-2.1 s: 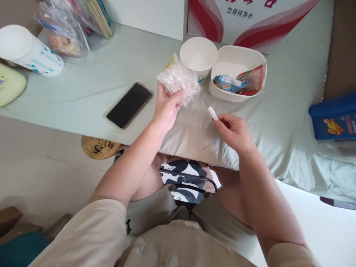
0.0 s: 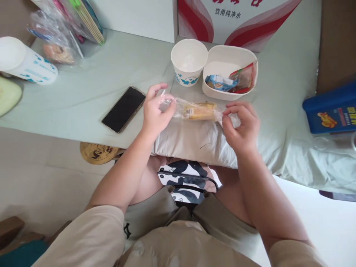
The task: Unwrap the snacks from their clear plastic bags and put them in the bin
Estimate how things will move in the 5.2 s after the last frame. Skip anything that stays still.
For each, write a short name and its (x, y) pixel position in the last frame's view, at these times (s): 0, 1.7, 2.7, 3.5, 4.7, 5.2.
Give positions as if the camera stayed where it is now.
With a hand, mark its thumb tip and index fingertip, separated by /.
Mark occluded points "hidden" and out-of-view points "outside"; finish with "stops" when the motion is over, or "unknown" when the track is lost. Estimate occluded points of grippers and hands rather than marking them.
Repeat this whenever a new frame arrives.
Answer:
yellow snack packet: (199, 112) (201, 119) (267, 74) (240, 73) (228, 74) (228, 73)
clear plastic bag: (196, 111) (194, 122) (188, 120) (190, 121) stops
left hand: (176, 102)/(172, 101) (192, 113)/(191, 119) (174, 105)/(170, 111) (175, 106)/(172, 112) (176, 106)/(174, 112) (177, 108)/(176, 114)
right hand: (226, 117)/(221, 117) (197, 132)/(199, 115) (265, 91)/(288, 69) (250, 86)/(246, 85) (236, 93)/(231, 92) (229, 88)/(226, 97)

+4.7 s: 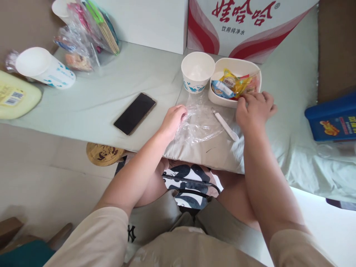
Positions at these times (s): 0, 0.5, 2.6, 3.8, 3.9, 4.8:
yellow snack packet: (234, 82) (234, 82) (277, 78) (256, 80) (252, 89) (233, 95)
right hand: (241, 100)/(236, 99) (235, 96)/(231, 103) (296, 80)/(298, 63) (258, 99)/(259, 77) (259, 103)/(256, 85) (236, 98)/(229, 91)

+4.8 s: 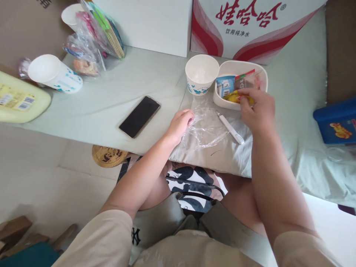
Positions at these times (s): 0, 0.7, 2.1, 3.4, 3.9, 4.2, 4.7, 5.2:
clear plastic bag: (207, 128) (198, 125) (206, 143) (217, 140) (217, 136) (219, 129) (221, 138) (217, 130)
left hand: (192, 116)/(191, 122) (187, 112)/(186, 118) (182, 155)/(174, 158) (195, 142)/(186, 133) (191, 135)/(188, 122) (193, 122)/(189, 117) (194, 133)/(191, 131) (188, 129)/(188, 123)
right hand: (241, 101)/(234, 93) (208, 142)/(204, 132) (224, 138)/(221, 130) (238, 160)/(236, 139) (249, 126)/(245, 121) (251, 127)/(247, 123) (255, 124)/(250, 120) (246, 128)/(250, 114)

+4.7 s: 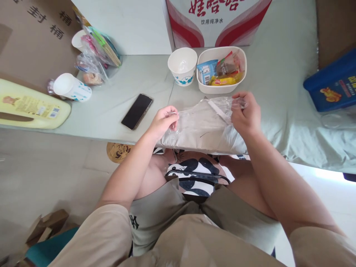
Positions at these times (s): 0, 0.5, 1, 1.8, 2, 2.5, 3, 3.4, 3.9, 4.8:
clear plastic bag: (204, 119) (203, 114) (200, 117) (187, 141) (187, 150) (186, 155) (204, 117) (205, 111) (205, 113) (198, 110)
left hand: (178, 118)/(176, 116) (177, 117)/(177, 111) (177, 111)/(176, 105) (196, 135)/(190, 125) (187, 133)/(181, 123) (178, 114)/(178, 109) (198, 114)/(201, 112) (196, 108)/(200, 104) (186, 104)/(185, 110) (196, 109)/(185, 98)
right hand: (233, 101)/(230, 99) (229, 108)/(233, 95) (222, 115)/(227, 103) (194, 141)/(186, 119) (190, 154)/(180, 136) (181, 149)/(184, 147) (207, 103)/(210, 106) (213, 111)/(210, 103) (214, 111)/(220, 119) (216, 108)/(220, 88)

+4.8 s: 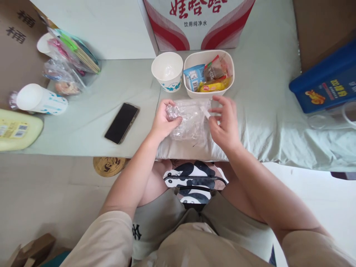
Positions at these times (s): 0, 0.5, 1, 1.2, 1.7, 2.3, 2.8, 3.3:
clear plastic bag: (189, 121) (186, 120) (184, 120) (191, 117) (195, 126) (195, 109) (195, 114) (193, 115)
left hand: (187, 120)/(174, 108) (180, 115)/(167, 99) (177, 117)/(173, 99) (184, 118)/(182, 118) (177, 119)/(175, 118) (167, 103)/(158, 104) (197, 126)/(198, 115) (191, 113)/(188, 113)
right hand: (208, 117)/(210, 97) (207, 115)/(206, 110) (192, 123)/(195, 121) (197, 120)/(198, 117) (208, 113)/(204, 122) (205, 116)/(209, 110) (195, 127)/(195, 127) (189, 124)/(199, 104)

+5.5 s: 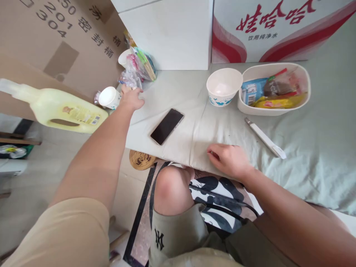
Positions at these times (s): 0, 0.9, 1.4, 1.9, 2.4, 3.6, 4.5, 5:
white utility knife: (265, 138) (265, 138) (265, 138) (265, 138) (265, 138) (265, 138) (257, 129) (246, 131)
small dark snack in clear plastic: (131, 79) (169, 89) (230, 132) (222, 140) (219, 138) (222, 132) (210, 119) (234, 126)
left hand: (152, 101)/(144, 94) (173, 102)/(173, 101) (219, 134)/(223, 125) (215, 125)/(206, 109) (226, 134)/(225, 132) (214, 137)/(221, 140) (213, 125)/(209, 108) (234, 133)/(234, 115)
right hand: (211, 153)/(210, 156) (209, 153)/(210, 157) (226, 144)/(229, 128) (228, 147)/(225, 137) (228, 141)/(232, 126) (230, 141)/(225, 141) (260, 133)/(265, 123) (245, 140)/(243, 140)

